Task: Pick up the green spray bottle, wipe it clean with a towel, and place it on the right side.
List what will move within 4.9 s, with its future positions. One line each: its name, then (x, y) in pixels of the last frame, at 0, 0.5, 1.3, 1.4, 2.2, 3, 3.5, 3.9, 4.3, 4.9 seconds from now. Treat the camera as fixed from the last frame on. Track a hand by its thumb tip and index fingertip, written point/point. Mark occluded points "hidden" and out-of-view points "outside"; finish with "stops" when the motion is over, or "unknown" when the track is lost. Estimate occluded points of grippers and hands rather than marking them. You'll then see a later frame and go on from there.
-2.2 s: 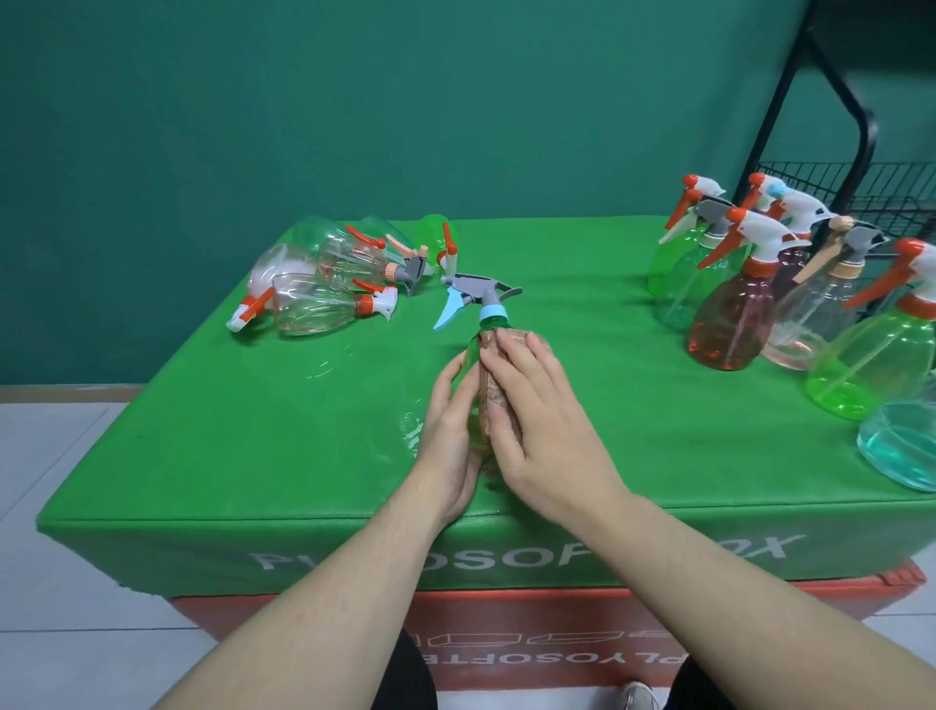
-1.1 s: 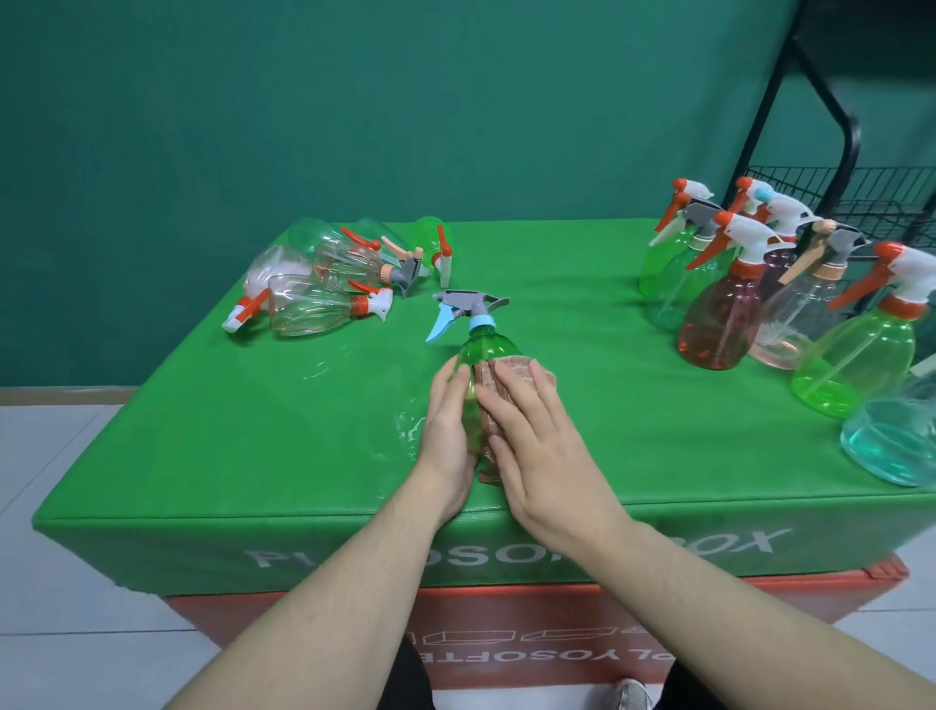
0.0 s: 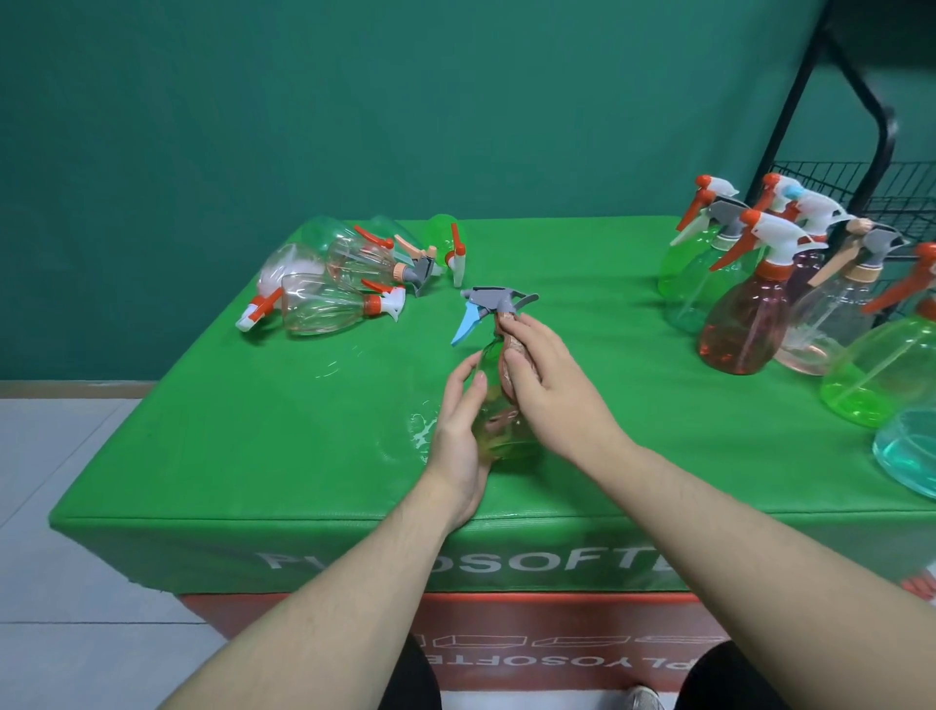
brown striped towel: (506, 384) (510, 398) (506, 419) (502, 416) (498, 388) (509, 432) (506, 385) (502, 385) (499, 412) (511, 421)
right hand: (508, 351)/(498, 320) (514, 401)/(501, 359) (510, 436)/(494, 388) (507, 426)/(490, 378) (505, 358)/(492, 327) (509, 451)/(497, 393) (505, 378)/(498, 334) (503, 351)/(495, 326) (503, 411)/(493, 363) (515, 424)/(503, 372)

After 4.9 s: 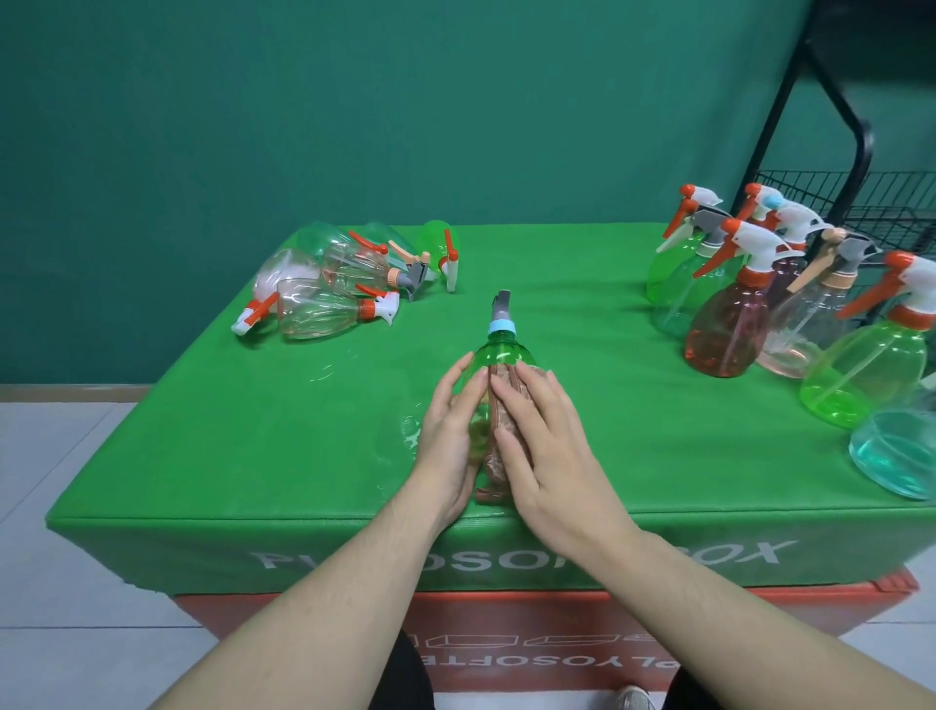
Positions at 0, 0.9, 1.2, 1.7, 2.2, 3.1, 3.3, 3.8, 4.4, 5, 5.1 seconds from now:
green spray bottle with grey head and blue trigger: (494, 384) (484, 385) (480, 387) (489, 383) (488, 390) (482, 384) (485, 381) (476, 385) (476, 383) (487, 377) (488, 374)
brown striped towel: (500, 422) (491, 396) (491, 417) (502, 418) (495, 381) (491, 437) (490, 431) (482, 384) (487, 421) (502, 415) (503, 399)
left hand: (492, 379)/(485, 356) (470, 378)/(479, 364) (473, 370)/(471, 362) (489, 378)/(479, 364) (485, 379)/(485, 366) (472, 366)/(463, 362) (477, 371)/(471, 364) (463, 376)/(486, 369) (479, 366)/(476, 370) (501, 378)/(497, 367) (500, 381)/(504, 365)
right hand: (504, 425)/(492, 374) (492, 389)/(487, 351) (493, 422)/(481, 381) (503, 422)/(489, 380) (498, 349)/(482, 330) (492, 454)/(470, 409) (500, 434)/(479, 389) (488, 362)/(467, 334) (491, 417)/(477, 370) (506, 406)/(495, 352) (506, 387)/(497, 339)

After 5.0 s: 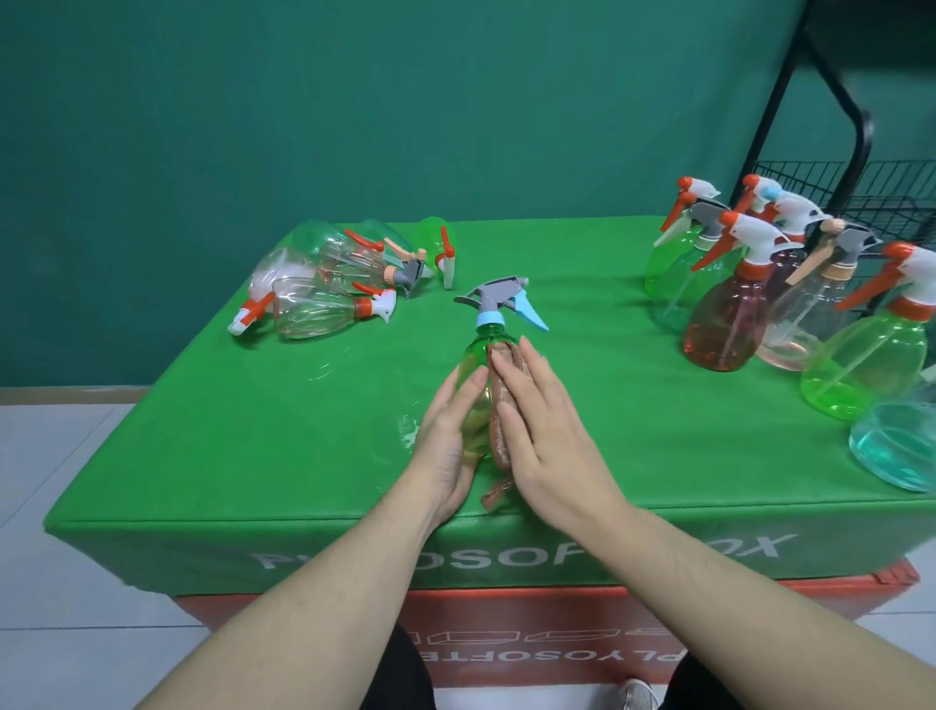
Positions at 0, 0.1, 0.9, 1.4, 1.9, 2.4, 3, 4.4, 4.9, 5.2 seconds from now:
green spray bottle with grey head and blue trigger: (484, 375) (485, 371) (478, 380) (472, 374) (483, 377) (481, 381) (477, 375) (631, 352) (697, 341) (744, 341)
brown striped towel: (499, 413) (499, 397) (493, 403) (492, 425) (491, 374) (491, 380) (508, 406) (676, 453) (767, 465) (830, 472)
left hand: (498, 375)/(494, 364) (497, 378)/(501, 362) (471, 373)/(476, 353) (477, 367)/(463, 355) (497, 383)/(479, 357) (478, 385)/(477, 367) (498, 348)/(509, 368) (685, 396)/(621, 325) (766, 384)/(679, 312) (805, 388)/(723, 315)
right hand: (502, 403)/(491, 350) (502, 384)/(493, 336) (497, 393)/(486, 349) (491, 432)/(480, 377) (490, 348)/(485, 312) (494, 348)/(484, 324) (511, 389)/(511, 345) (701, 384)/(658, 377) (781, 372)/(758, 388) (812, 403)/(831, 387)

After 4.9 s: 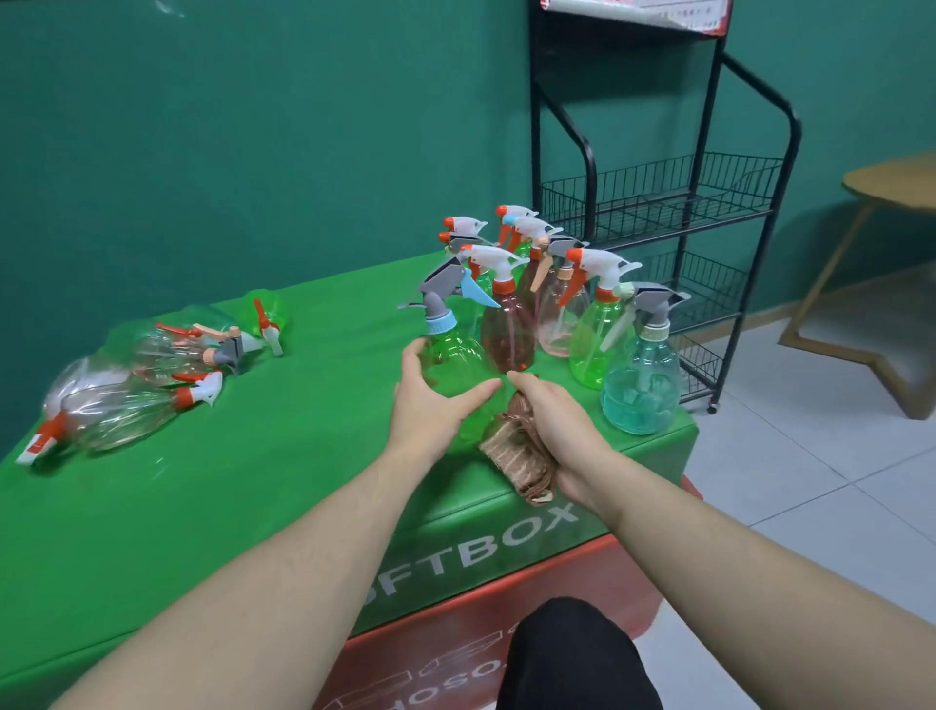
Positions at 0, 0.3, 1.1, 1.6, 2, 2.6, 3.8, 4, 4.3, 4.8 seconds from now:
green spray bottle with grey head and blue trigger: (456, 360) (507, 347) (534, 352) stops
brown striped towel: (519, 451) (567, 443) (545, 460) (393, 429) (336, 382) (347, 370) (399, 489) stops
green spray bottle with white head and orange trigger: (265, 316) (265, 316) (265, 316) (265, 316) (265, 316) (277, 310) (286, 435) (291, 428) (310, 445) (294, 458)
left hand: (503, 384)/(435, 339) (549, 377)/(485, 330) (497, 389)/(464, 351) (294, 423)/(292, 398) (251, 378)/(236, 336) (292, 330)/(291, 322) (353, 502)/(352, 455) (334, 465)/(338, 439) (261, 485)/(332, 446) (283, 490)/(317, 438)
right hand: (505, 373)/(506, 388) (537, 391)/(559, 372) (515, 410)/(526, 382) (366, 391)/(376, 373) (316, 354)/(320, 342) (331, 341)/(334, 331) (373, 440)/(377, 420) (376, 438)/(379, 421) (386, 436)/(385, 424) (383, 433)/(380, 425)

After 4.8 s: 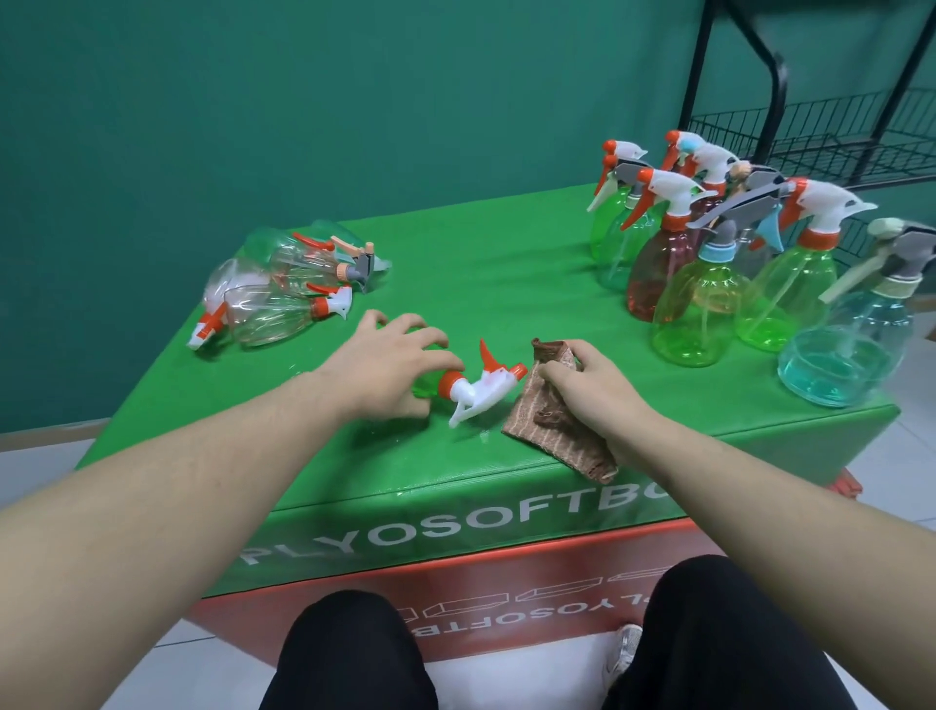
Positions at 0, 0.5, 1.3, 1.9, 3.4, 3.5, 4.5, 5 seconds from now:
brown striped towel: (554, 416) (521, 433) (476, 400) (503, 394) (487, 388) (485, 390) (477, 352) (491, 382)
green spray bottle with white head and orange trigger: (427, 378) (432, 401) (425, 415) (431, 404) stops
left hand: (431, 404)/(462, 360) (453, 433)/(449, 364) (431, 453)/(433, 374) (432, 440)/(432, 359) (437, 433)/(425, 356) (436, 432)/(424, 356) (440, 440)/(432, 363) (444, 437)/(433, 362)
right hand: (541, 363)/(535, 354) (502, 360)/(492, 362) (505, 350)/(454, 360) (528, 349)/(484, 348) (485, 345)/(485, 319) (487, 343)/(492, 309) (487, 369)/(454, 329) (515, 421)/(466, 370)

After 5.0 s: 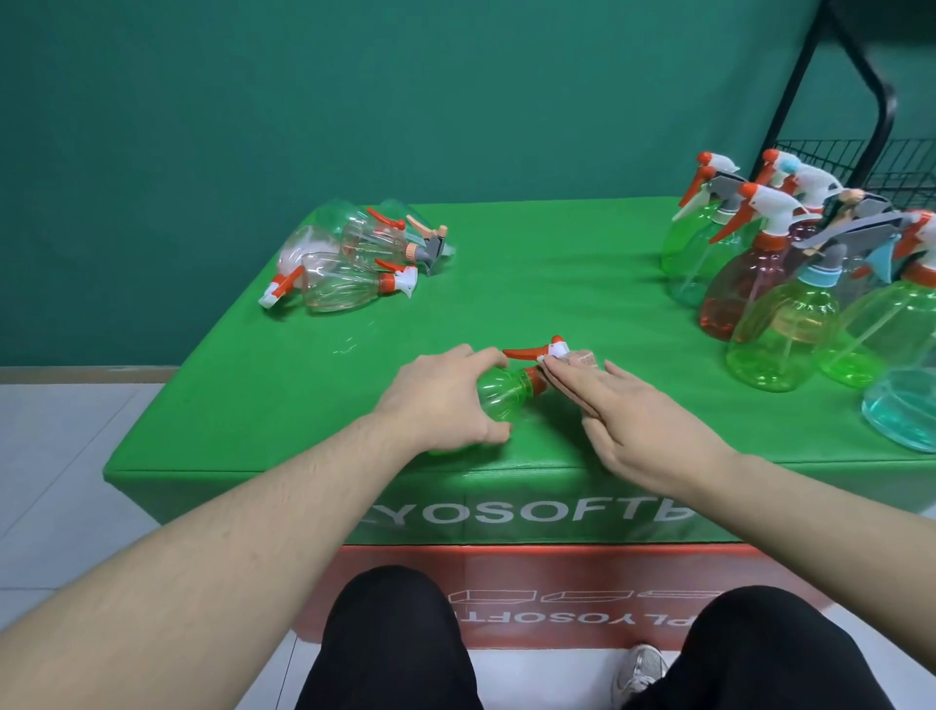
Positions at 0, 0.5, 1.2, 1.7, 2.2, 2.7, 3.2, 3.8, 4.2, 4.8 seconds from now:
brown striped towel: (572, 375) (548, 350) (568, 369) (541, 352) (546, 357) (519, 369) (535, 371) (516, 354) (550, 345) (615, 365)
left hand: (515, 423)/(509, 348) (518, 422)/(513, 350) (522, 426)/(509, 346) (522, 430)/(513, 353) (520, 431)/(509, 353) (519, 433)/(497, 367) (523, 434)/(500, 367) (522, 431)/(499, 361) (523, 439)/(514, 362) (499, 428)/(489, 348)
right hand: (593, 417)/(546, 360) (570, 368)/(537, 325) (583, 416)/(539, 360) (548, 377)/(506, 346) (564, 377)/(516, 351) (526, 378)/(499, 357) (535, 385)/(511, 356) (510, 349)/(493, 340) (562, 320)/(550, 342) (618, 333)/(605, 340)

